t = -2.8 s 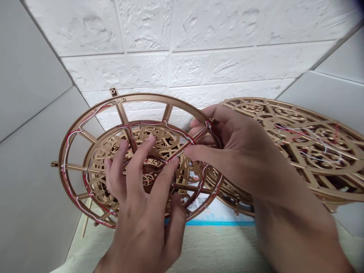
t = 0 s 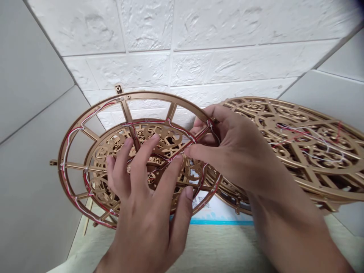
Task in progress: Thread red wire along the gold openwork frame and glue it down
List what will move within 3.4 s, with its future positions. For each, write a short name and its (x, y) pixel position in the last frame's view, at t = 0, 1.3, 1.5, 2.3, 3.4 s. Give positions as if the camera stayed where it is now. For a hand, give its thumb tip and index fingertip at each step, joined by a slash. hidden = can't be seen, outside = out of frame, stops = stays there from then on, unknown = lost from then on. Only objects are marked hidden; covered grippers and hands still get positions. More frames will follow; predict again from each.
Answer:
right hand: (182, 149)/(195, 131) (189, 144)/(197, 133) (189, 144)/(198, 133) (186, 145)/(193, 132) (184, 147)/(190, 133)

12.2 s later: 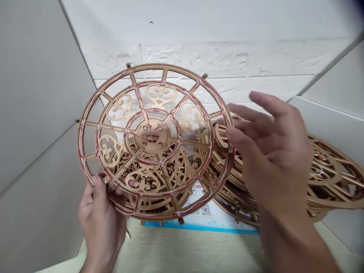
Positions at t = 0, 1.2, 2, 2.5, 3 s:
gold openwork frame with red wire: (154, 139) (171, 108) (166, 106) (169, 110) (177, 102)
left hand: (104, 172)/(110, 171) (136, 152)/(133, 148) (128, 153)/(127, 149) (125, 151)/(125, 150) (185, 190)/(192, 169)
right hand: (225, 126)/(242, 95) (200, 157)/(229, 138) (206, 147)/(226, 137) (220, 132)/(229, 119) (229, 124)/(244, 121)

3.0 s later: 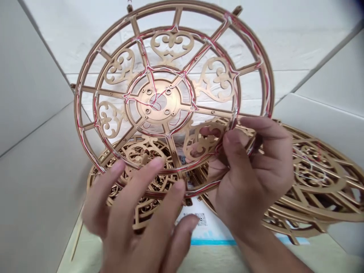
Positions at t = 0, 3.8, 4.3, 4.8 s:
right hand: (227, 129)/(247, 125) (227, 134)/(242, 128) (229, 134)/(247, 130) (226, 137)/(246, 132)

